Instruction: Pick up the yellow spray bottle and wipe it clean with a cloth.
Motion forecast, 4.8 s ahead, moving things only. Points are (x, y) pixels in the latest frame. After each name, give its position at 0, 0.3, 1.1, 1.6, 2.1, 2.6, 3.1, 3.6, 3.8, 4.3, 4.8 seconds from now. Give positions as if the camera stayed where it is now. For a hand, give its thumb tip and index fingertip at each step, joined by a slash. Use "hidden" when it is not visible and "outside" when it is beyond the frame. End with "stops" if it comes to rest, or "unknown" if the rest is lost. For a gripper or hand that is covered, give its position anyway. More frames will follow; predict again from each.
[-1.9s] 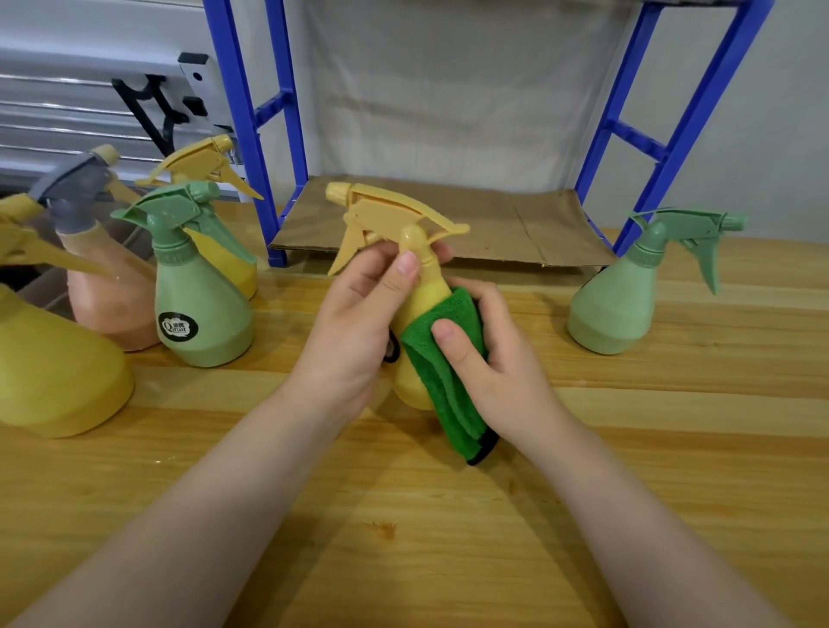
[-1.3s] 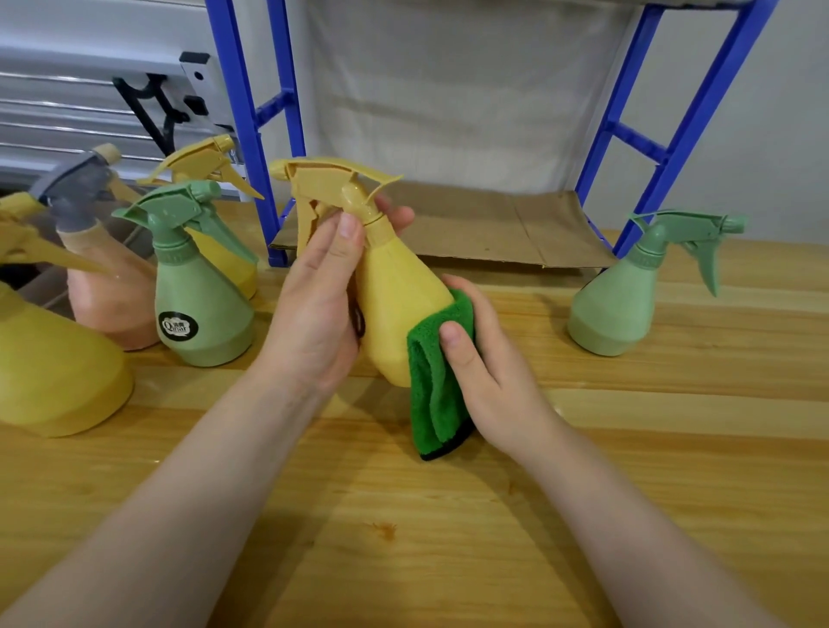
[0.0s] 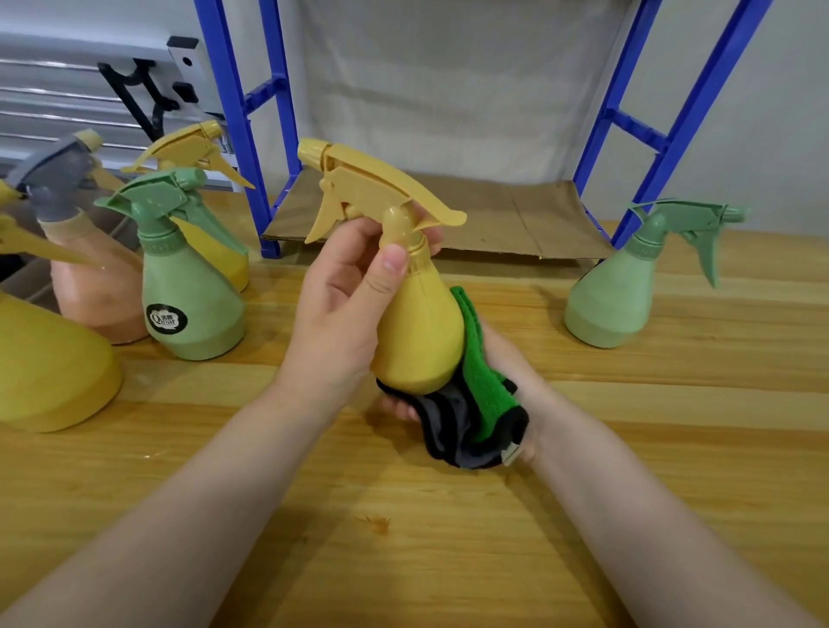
yellow spray bottle: (414, 287) (413, 286) (432, 314) (448, 323) (456, 316) (462, 340) (466, 335) (450, 301) (469, 327) (455, 382) (419, 300)
green cleaning cloth: (471, 395) (476, 381) (508, 315) (490, 310) (524, 337) (528, 342) (515, 327) (531, 330) (558, 321) (528, 327) (533, 282)
left hand: (398, 239)/(416, 221) (397, 237)/(416, 217) (439, 263)/(456, 264) (466, 315)/(482, 280) (482, 350)/(460, 289) (492, 365)/(481, 326) (499, 371)/(485, 304) (480, 340)/(463, 271) (478, 342)/(480, 313) (458, 335)/(479, 351) (430, 278)/(431, 253)
right hand: (436, 319)/(421, 345) (471, 293)/(450, 343) (580, 249)/(523, 230) (454, 270)/(498, 237) (492, 270)/(518, 269) (452, 312)/(482, 295) (464, 263)/(516, 285) (491, 268)/(500, 270) (504, 253)/(517, 278) (479, 263)/(459, 278) (617, 181)/(532, 205)

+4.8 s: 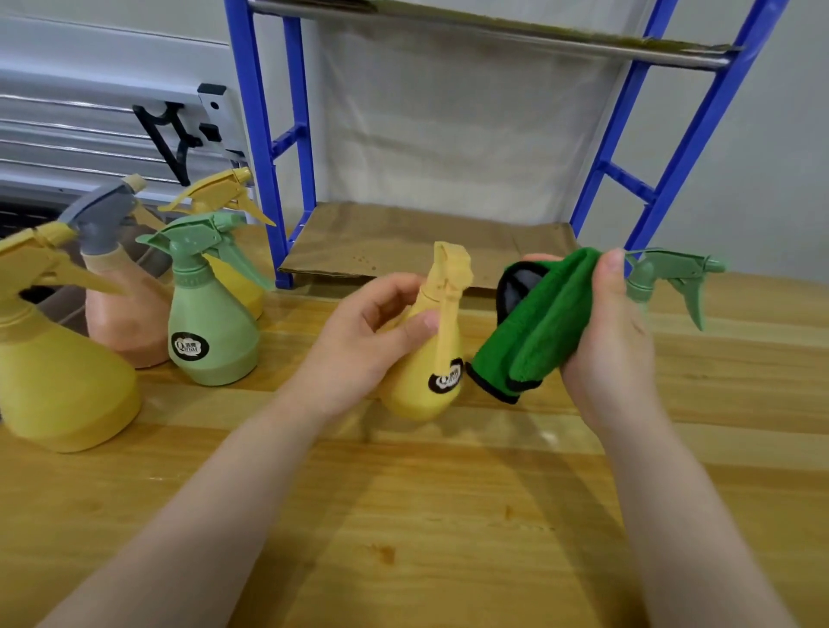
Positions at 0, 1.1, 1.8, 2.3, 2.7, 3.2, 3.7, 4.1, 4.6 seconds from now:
yellow spray bottle: (429, 337) (415, 340) (413, 334) (422, 345) (380, 309) (441, 347) (482, 350) (614, 346) (659, 376)
green cleaning cloth: (534, 324) (509, 392) (507, 386) (517, 391) (470, 437) (523, 401) (613, 466) (678, 520) (714, 540)
left hand: (440, 317)/(441, 293) (448, 339)/(431, 312) (457, 333)/(437, 310) (472, 339)/(453, 317) (400, 284)/(380, 275) (459, 331)/(445, 309) (496, 326)/(485, 301) (643, 323)/(610, 297) (699, 362)/(670, 326)
right hand: (608, 238)/(533, 256) (457, 345)/(472, 308) (463, 329)/(480, 304) (480, 310)/(481, 337) (426, 403)/(405, 392) (489, 317)/(487, 365) (560, 393)/(552, 389) (645, 465)/(635, 432) (673, 478)/(687, 459)

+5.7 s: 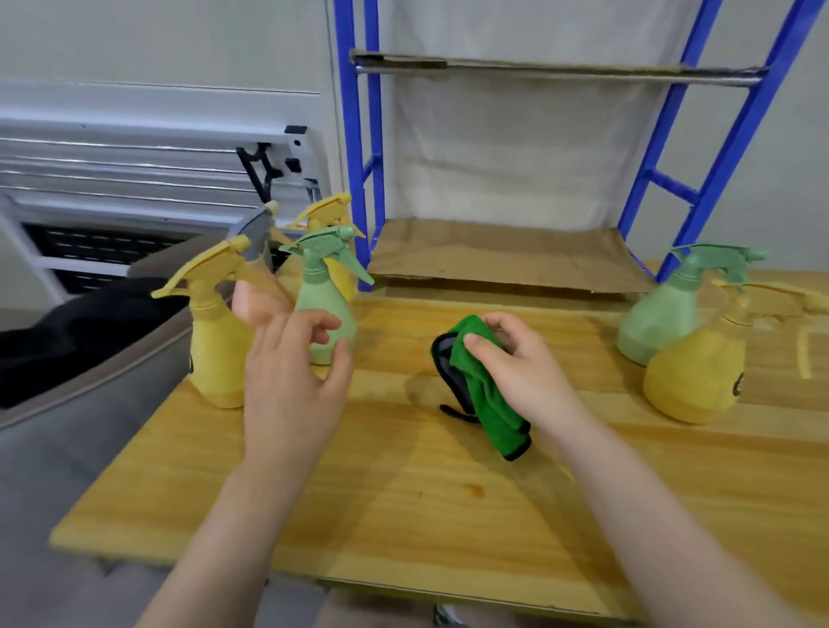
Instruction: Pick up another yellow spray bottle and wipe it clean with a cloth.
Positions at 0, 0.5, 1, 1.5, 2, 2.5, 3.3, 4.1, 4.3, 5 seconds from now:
yellow spray bottle: (218, 326) (221, 328) (245, 344) (409, 342) (464, 307) (467, 318) (478, 329) (448, 293) (471, 323) (498, 331)
green cleaning cloth: (482, 385) (460, 386) (465, 389) (501, 349) (516, 330) (502, 343) (500, 337) (496, 329) (486, 337) (509, 335)
left hand: (341, 341)/(336, 325) (228, 316)/(188, 295) (242, 321)/(223, 311) (415, 309)/(419, 304) (472, 275)/(479, 264) (473, 288)/(483, 279) (478, 290)/(490, 282) (416, 259)/(436, 246) (462, 283)/(477, 270) (501, 287)/(503, 282)
right hand: (467, 331)/(463, 320) (456, 334)/(446, 328) (457, 336)/(448, 329) (516, 301)/(496, 303) (548, 288)/(513, 287) (509, 307)/(490, 285) (472, 330)/(482, 292) (485, 322)/(499, 285) (473, 331)/(489, 291) (491, 320)/(498, 306)

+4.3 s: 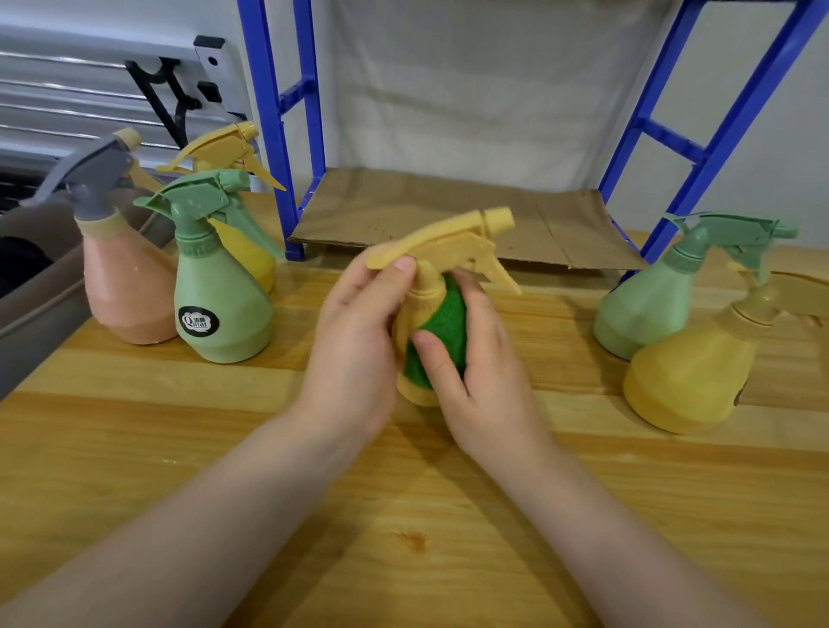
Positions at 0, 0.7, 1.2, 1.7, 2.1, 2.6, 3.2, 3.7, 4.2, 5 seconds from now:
yellow spray bottle: (422, 313) (457, 325) (428, 316) (363, 264) (376, 267) (438, 305) (467, 376) (451, 382) (440, 345) (396, 292)
green cleaning cloth: (440, 334) (470, 335) (445, 338) (452, 319) (463, 321) (459, 327) (499, 377) (494, 378) (469, 363) (447, 349)
left hand: (405, 261)/(428, 242) (460, 271)/(464, 263) (427, 251)/(454, 245) (290, 189)/(317, 179) (311, 194)/(343, 183) (429, 259)/(463, 252) (440, 275)/(443, 236) (451, 299)/(414, 251) (452, 274)/(394, 229) (358, 205)/(323, 191)
right hand: (422, 328)/(446, 270) (447, 316)/(457, 292) (417, 334)/(441, 273) (425, 334)/(467, 252) (425, 339)/(460, 247) (426, 327)/(465, 266) (457, 328)/(439, 306) (452, 341)/(431, 312) (474, 333)/(451, 259) (429, 339)/(444, 265)

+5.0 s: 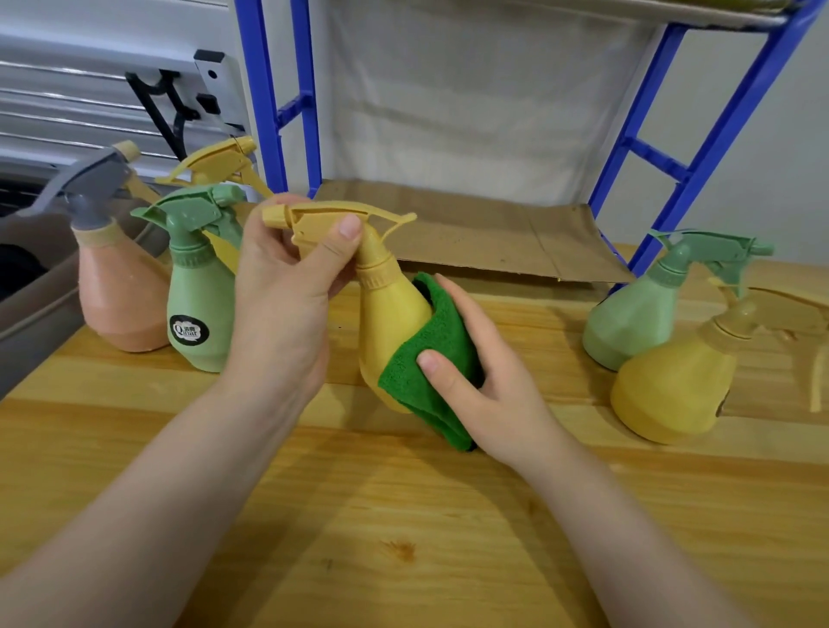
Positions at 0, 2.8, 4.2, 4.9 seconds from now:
yellow spray bottle: (389, 304) (432, 301) (425, 323) (432, 385)
green cleaning cloth: (438, 360) (487, 398) (494, 355) (514, 355)
left hand: (352, 220)/(318, 206) (426, 277)/(435, 243) (428, 292)/(448, 261) (480, 357)/(489, 359)
right hand: (420, 351)/(436, 277) (475, 310)/(438, 338) (512, 285)/(467, 316) (449, 333)/(495, 288)

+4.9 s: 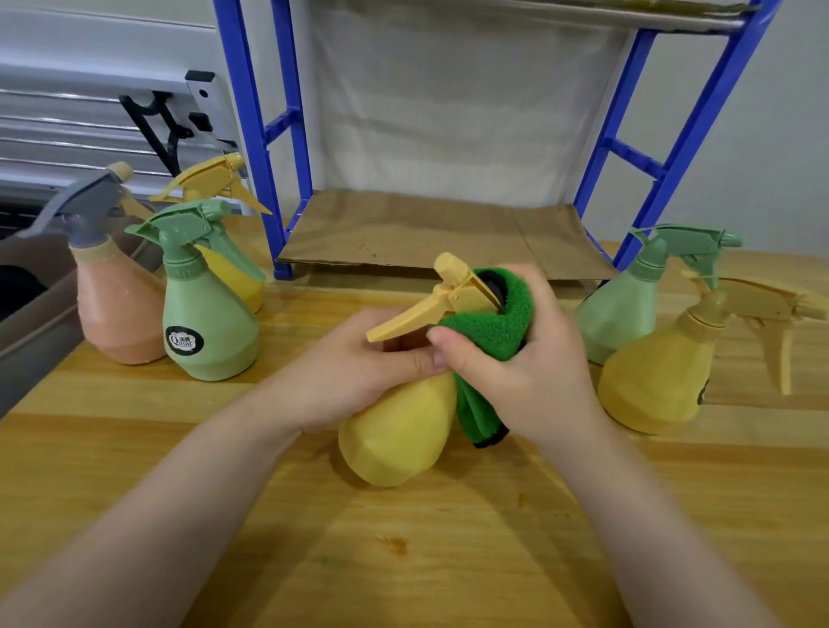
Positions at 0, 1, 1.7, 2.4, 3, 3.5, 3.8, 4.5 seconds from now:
yellow spray bottle: (414, 382) (409, 395) (411, 353) (362, 300) (403, 336) (403, 339) (422, 357) (410, 341)
green cleaning cloth: (490, 350) (524, 388) (493, 339) (466, 355) (503, 352) (496, 349) (507, 359) (497, 356)
left hand: (460, 353)/(467, 355) (438, 355)/(465, 359) (426, 332)/(434, 311) (394, 298)/(373, 264) (441, 316)/(439, 287) (431, 311)/(428, 281) (456, 321)/(449, 295) (420, 299)/(424, 278)
right hand: (428, 332)/(469, 287) (473, 340)/(466, 349) (501, 273)/(484, 288) (463, 297)/(457, 284) (493, 275)/(506, 304) (464, 306)/(484, 278) (462, 285)/(487, 308) (465, 295)/(476, 303)

